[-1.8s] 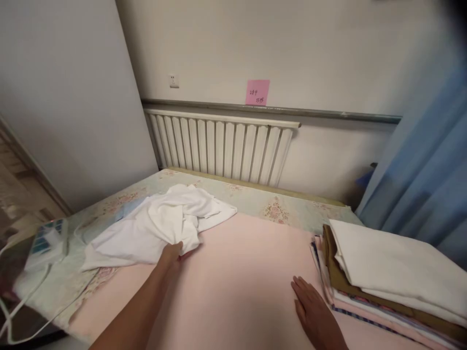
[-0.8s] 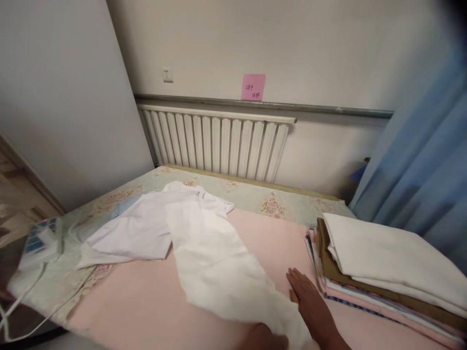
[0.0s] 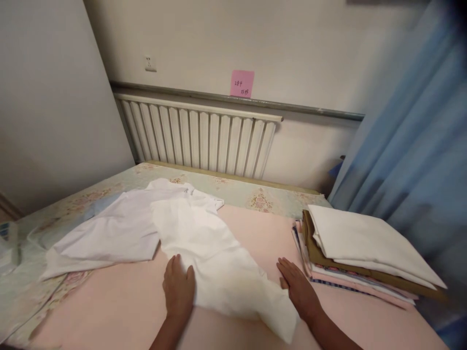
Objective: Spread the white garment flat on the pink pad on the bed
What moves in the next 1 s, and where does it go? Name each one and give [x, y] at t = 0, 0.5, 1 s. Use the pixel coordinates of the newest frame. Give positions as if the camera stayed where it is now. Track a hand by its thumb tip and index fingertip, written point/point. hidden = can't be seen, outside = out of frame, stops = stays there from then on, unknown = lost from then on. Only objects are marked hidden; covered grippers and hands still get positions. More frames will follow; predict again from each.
white long-sleeved shirt: [219, 264] [216, 260] [197, 255]
left hand: [185, 266]/[177, 256] [191, 260]/[189, 249] [183, 261]/[184, 253]
right hand: [282, 278]/[276, 264] [270, 251]/[265, 250] unknown

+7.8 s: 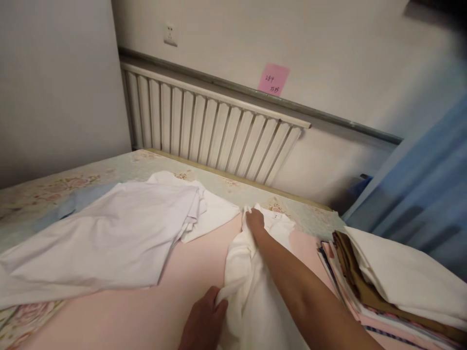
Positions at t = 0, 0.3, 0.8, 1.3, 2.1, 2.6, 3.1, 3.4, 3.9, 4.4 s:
white long-sleeved shirt: [255, 284] [249, 281] [260, 293] [267, 308] [276, 344] outside outside outside outside outside
left hand: [222, 300]/[224, 305] [221, 304]/[223, 308] [220, 300]/[222, 304] [216, 309]/[216, 307] outside outside outside outside outside outside
right hand: [245, 210]/[248, 210] [236, 199]/[236, 197] [285, 247]/[282, 239] outside outside outside outside outside outside outside

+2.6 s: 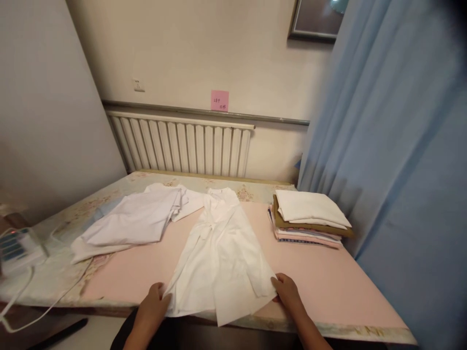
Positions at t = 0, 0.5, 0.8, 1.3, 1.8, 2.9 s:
left hand: [166, 291]/[162, 285] [159, 297]/[164, 299] [157, 297]/[163, 298] [154, 297]/[159, 297] [174, 288]/[173, 277] [239, 327]/[244, 294]
right hand: [273, 278]/[271, 283] [277, 282]/[274, 285] [276, 283]/[274, 286] [276, 290]/[276, 292] [276, 276]/[272, 268] [254, 273]/[250, 261]

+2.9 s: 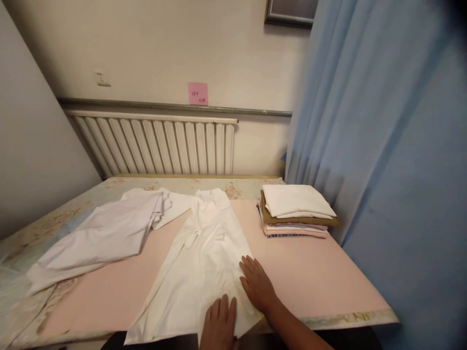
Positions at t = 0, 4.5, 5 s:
right hand: [243, 277]/[238, 264] [237, 297]/[234, 300] [243, 283]/[237, 269]

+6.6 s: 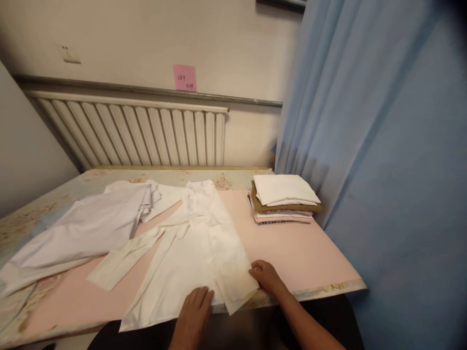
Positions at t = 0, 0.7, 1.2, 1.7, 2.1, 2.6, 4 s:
left hand: [207, 304]/[213, 292] [204, 301]/[214, 296] [206, 301]/[214, 298] [203, 299]/[210, 288] [201, 307]/[208, 293] [207, 305]/[211, 302] [202, 260]/[205, 263]
right hand: [253, 271]/[251, 271] [255, 277]/[251, 274] [255, 279]/[251, 276] [255, 278]/[252, 276] [255, 278]/[251, 275] [254, 278]/[250, 275] [240, 253]/[237, 252]

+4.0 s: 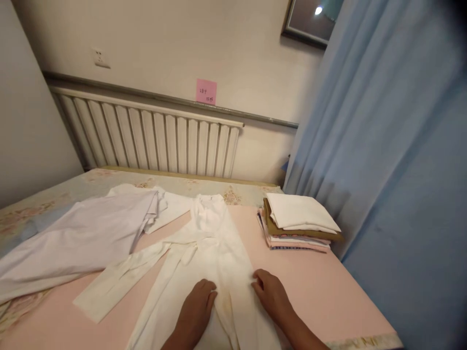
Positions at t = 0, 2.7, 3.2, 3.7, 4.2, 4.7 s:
white long-sleeved shirt: [206, 264] [198, 247] [201, 249] [205, 255] stops
left hand: [214, 289]/[216, 293] [206, 271]/[209, 271] unknown
right hand: [257, 283]/[254, 281] [136, 274]/[134, 262] [139, 267]/[139, 267] unknown

